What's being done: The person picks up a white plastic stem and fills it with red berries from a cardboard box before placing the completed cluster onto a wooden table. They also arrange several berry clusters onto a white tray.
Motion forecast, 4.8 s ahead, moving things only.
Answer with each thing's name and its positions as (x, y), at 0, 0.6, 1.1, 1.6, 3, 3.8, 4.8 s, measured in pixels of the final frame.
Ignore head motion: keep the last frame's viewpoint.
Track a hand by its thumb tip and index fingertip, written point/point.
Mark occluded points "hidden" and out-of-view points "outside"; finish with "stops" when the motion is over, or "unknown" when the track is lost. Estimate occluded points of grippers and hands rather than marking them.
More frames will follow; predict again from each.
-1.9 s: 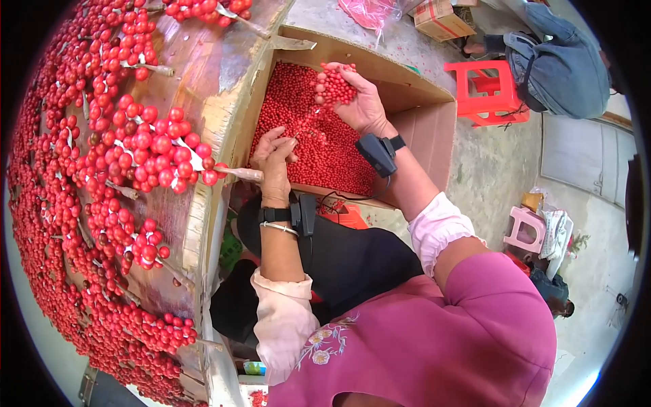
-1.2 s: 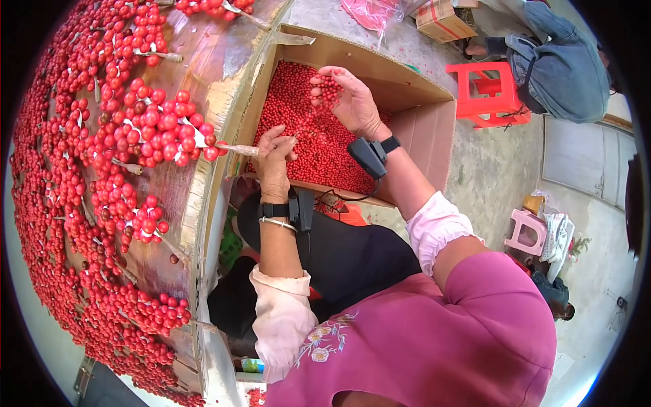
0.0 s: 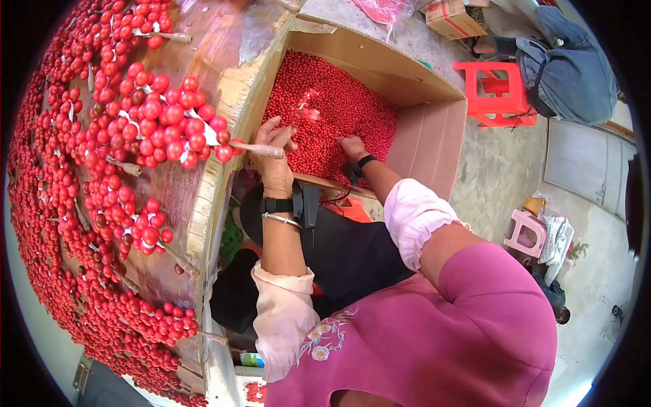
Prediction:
white branched stem with red berries: (307, 108) (312, 115) (303, 115) (303, 120) (329, 115) (346, 120) (301, 127)
handful of loose red berries: hidden (362, 96) (341, 91) hidden (357, 102) hidden (318, 133)
left hand: (291, 130)/(279, 118) (298, 134)/(288, 123) (298, 137)/(288, 124) (298, 136)/(288, 123) (327, 140)/(312, 125) (336, 155)/(317, 133) (297, 154)/(287, 142)
right hand: (340, 136)/(349, 134) (372, 76)/(357, 78) (356, 72)/(340, 73) (321, 107)/(308, 102) (364, 81)/(350, 79) (424, 110)/(408, 96) (332, 117)/(322, 120)

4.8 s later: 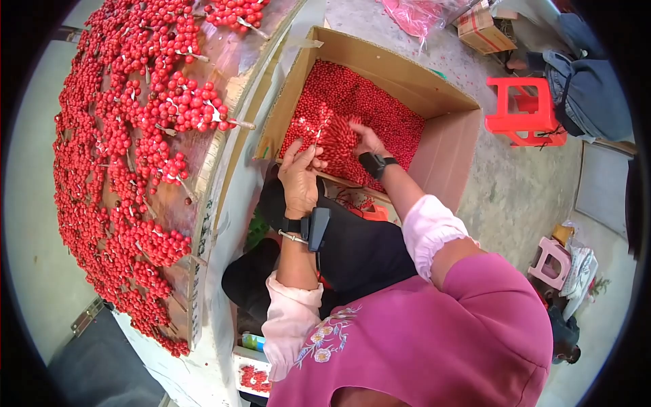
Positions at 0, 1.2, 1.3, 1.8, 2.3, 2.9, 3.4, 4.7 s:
white branched stem with red berries: (316, 126) (334, 122) (334, 121) (343, 123) (346, 132) (313, 258) outside (328, 383)
handful of loose red berries: (341, 135) (394, 101) (400, 103) hidden hidden hidden hidden hidden
left hand: (311, 149)/(305, 138) (330, 149)/(321, 134) (329, 148)/(321, 133) (338, 148)/(330, 134) (335, 153)/(317, 140) (314, 267)/(300, 233) outside (324, 380)/(322, 378)
right hand: (354, 122)/(345, 124) (409, 86)/(395, 84) (415, 88)/(401, 85) (375, 99)/(356, 93) (398, 134)/(398, 117) (390, 163)/(385, 150) (329, 175)/(319, 162) (360, 161)/(355, 153)

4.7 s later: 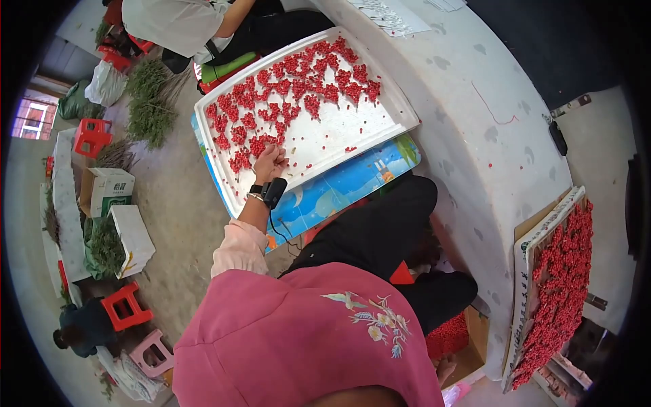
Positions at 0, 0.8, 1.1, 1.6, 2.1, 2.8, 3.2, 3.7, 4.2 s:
white branched stem with red berries: (263, 144) (284, 113) hidden hidden hidden hidden hidden hidden hidden
white branched stem with red berries: hidden hidden hidden hidden outside outside (440, 138) (466, 381) (466, 341)
left hand: (275, 148)/(275, 144) (303, 123)/(302, 123) (345, 47)/(345, 44) (348, 2)/outside (350, 1)/outside (348, 2)/(347, 1) outside (463, 373)/(462, 373) (461, 337)/(460, 338)
right hand: (444, 357)/(445, 354) (444, 345)/(446, 344) (436, 347)/(438, 348) (436, 360)/(433, 361) (431, 368)/(430, 369) (413, 384)/(418, 386) (422, 375)/(421, 377) (417, 346)/(416, 346) (397, 336)/(390, 333)

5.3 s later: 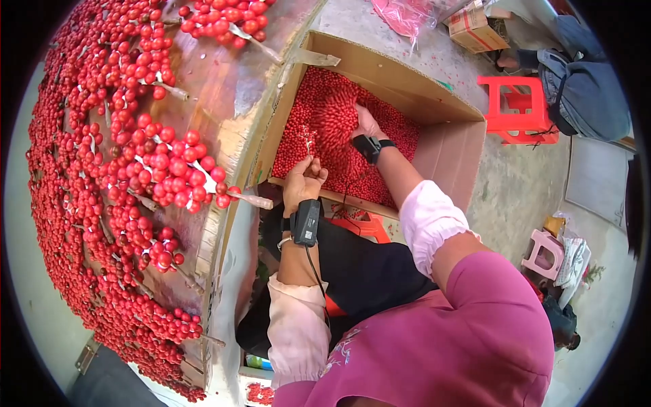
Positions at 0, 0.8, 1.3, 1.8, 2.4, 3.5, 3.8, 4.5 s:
handful of loose red berries: (339, 117) (342, 135) (344, 146) (346, 142) (349, 137) (342, 146) (337, 131) hidden
left hand: (308, 156)/(309, 157) (313, 155)/(309, 150) (306, 157)/(296, 153) (307, 158)/(294, 154) (304, 159)/(289, 153) (302, 158)/(285, 153) (308, 156)/(292, 147) (308, 154)/(294, 143)
right hand: (347, 101)/(335, 102) (327, 109)/(318, 107) (349, 126)/(339, 133) (343, 103)/(335, 98) (362, 125)/(348, 126) (355, 136)/(342, 137) (347, 107)/(329, 111) (358, 106)/(345, 104)

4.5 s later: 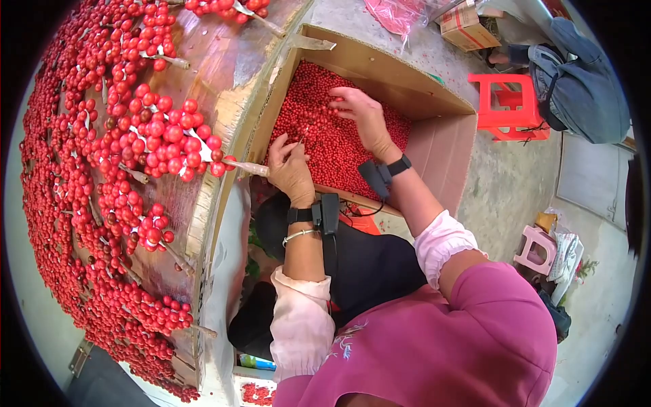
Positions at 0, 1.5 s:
right hand: (350, 98)/(338, 96) (322, 98)/(307, 102)

